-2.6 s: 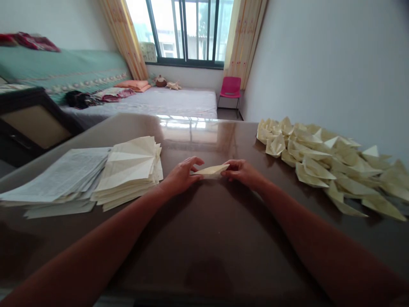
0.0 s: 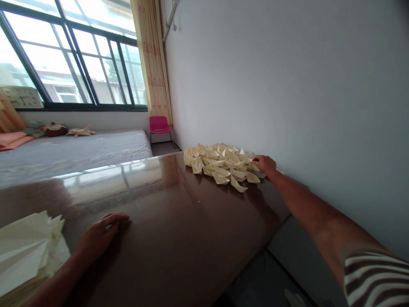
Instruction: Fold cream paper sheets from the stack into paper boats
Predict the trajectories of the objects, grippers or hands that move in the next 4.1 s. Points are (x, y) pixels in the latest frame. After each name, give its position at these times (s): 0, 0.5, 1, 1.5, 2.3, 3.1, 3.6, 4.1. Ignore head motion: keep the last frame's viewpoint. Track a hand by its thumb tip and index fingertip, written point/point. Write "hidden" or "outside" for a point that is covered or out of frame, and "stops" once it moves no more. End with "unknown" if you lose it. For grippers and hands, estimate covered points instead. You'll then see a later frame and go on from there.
creased cream paper sheet: (22, 252) (22, 252) (22, 252) outside outside (136, 215) (136, 213) (132, 212)
left hand: (120, 224)/(127, 219) (119, 225)/(129, 221) (122, 229)/(133, 225) outside/(17, 277) outside (127, 247)/(135, 231) (125, 220)/(130, 215) (125, 221)/(131, 215)
right hand: (254, 162)/(253, 162) (203, 165)/(203, 166) (157, 209)/(152, 203) (159, 209)/(153, 205) (160, 208)/(154, 203) (157, 211)/(165, 213) (153, 204)/(151, 195) (149, 205)/(148, 206)

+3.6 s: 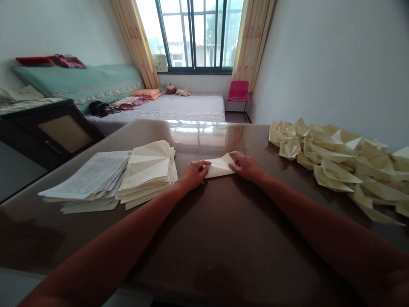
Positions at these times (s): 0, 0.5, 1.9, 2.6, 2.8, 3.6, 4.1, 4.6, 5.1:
creased cream paper sheet: (219, 166) (216, 166) (218, 165) (218, 166) (217, 165) (223, 175) (224, 172) (220, 173) (219, 172)
left hand: (210, 168)/(212, 164) (209, 167)/(212, 165) (224, 186)/(228, 176) (210, 180)/(212, 176) (208, 178)/(211, 175) (217, 184)/(223, 182) (212, 191)/(217, 185) (210, 192)/(216, 184) (226, 200)/(226, 177)
right hand: (230, 165)/(229, 156) (227, 164)/(225, 164) (230, 180)/(223, 171) (236, 178)/(235, 180) (230, 173)/(231, 170) (240, 185)/(232, 184) (232, 166)/(232, 168) (227, 164)/(228, 166) (226, 165)/(229, 167)

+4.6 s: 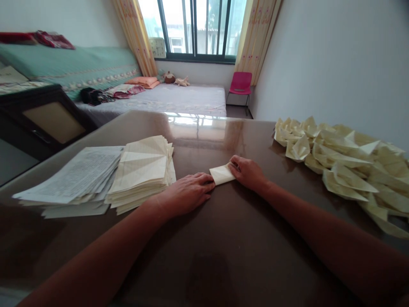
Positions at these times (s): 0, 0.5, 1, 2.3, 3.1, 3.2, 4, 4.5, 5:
creased cream paper sheet: (222, 175) (221, 173) (221, 173) (224, 173) (224, 174) (224, 174) (225, 172) (224, 166) (222, 166)
left hand: (212, 197)/(219, 188) (229, 207)/(229, 181) (229, 208)/(226, 181) (223, 200)/(222, 185) (218, 194)/(219, 186) (219, 193)/(219, 186) (218, 188)/(218, 191) (214, 179)/(210, 158) (213, 173)/(207, 149)
right hand: (230, 166)/(231, 168) (230, 167)/(232, 168) (230, 165)/(232, 167) (244, 185)/(239, 180) (241, 176)/(233, 168) (241, 175)/(234, 167) (229, 174)/(228, 158) (233, 160)/(231, 159) (232, 160)/(231, 164)

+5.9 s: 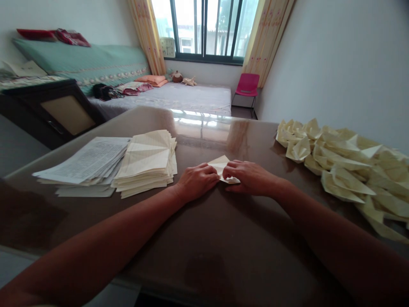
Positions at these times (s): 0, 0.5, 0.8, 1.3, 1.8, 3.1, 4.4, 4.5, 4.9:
left hand: (219, 181)/(219, 181) (210, 180)/(219, 184) (211, 181)/(218, 184) (212, 184)/(219, 182) (213, 185)/(219, 183) (220, 188)/(238, 181) (217, 182)/(223, 176) (214, 179)/(220, 173) (211, 177)/(214, 176)
right hand: (230, 189)/(227, 180) (229, 180)/(239, 184) (229, 177)/(238, 182) (229, 178)/(237, 183) (228, 177)/(238, 181) (234, 176)/(238, 177) (232, 176)/(230, 176) (233, 172)/(231, 173) (234, 167)/(229, 168)

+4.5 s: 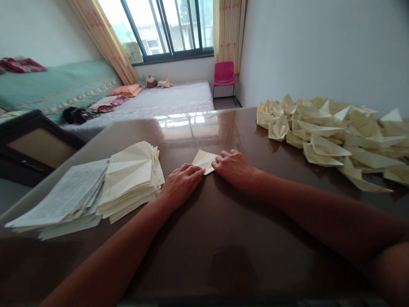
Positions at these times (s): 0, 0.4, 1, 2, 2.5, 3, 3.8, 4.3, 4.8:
creased cream paper sheet: (205, 162) (203, 165) (208, 183) (206, 179) stops
left hand: (202, 179)/(206, 171) (197, 179)/(201, 177) (208, 198)/(219, 192) (205, 186)/(200, 192) (204, 185)/(199, 191) (205, 185)/(197, 191) (207, 186)/(205, 186) (204, 184)/(204, 186) (203, 183)/(204, 185)
right hand: (219, 168)/(217, 169) (219, 162)/(215, 164) (217, 174)/(213, 179) (215, 191)/(218, 189) (216, 192)/(213, 184) (218, 191)/(211, 183) (220, 183)/(211, 186) (218, 191)/(209, 185) (221, 194)/(212, 194)

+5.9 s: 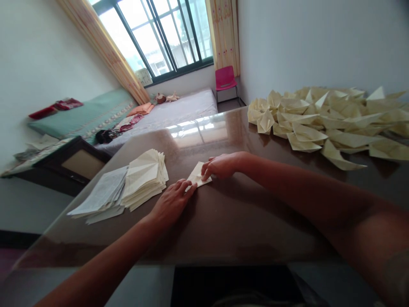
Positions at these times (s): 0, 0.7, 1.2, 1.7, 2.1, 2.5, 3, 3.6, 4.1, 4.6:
creased cream paper sheet: (198, 176) (202, 172) (203, 171) (210, 170) (212, 169) (213, 171) (211, 173) (206, 168) (205, 168) (201, 168)
left hand: (186, 196)/(198, 186) (200, 188)/(210, 181) (210, 186)/(206, 177) (197, 176)/(202, 168) (206, 184)/(211, 178) (202, 179)/(206, 178) (213, 185)/(211, 181) (205, 180)/(202, 176) (196, 177)/(197, 177) (196, 178)/(195, 178)

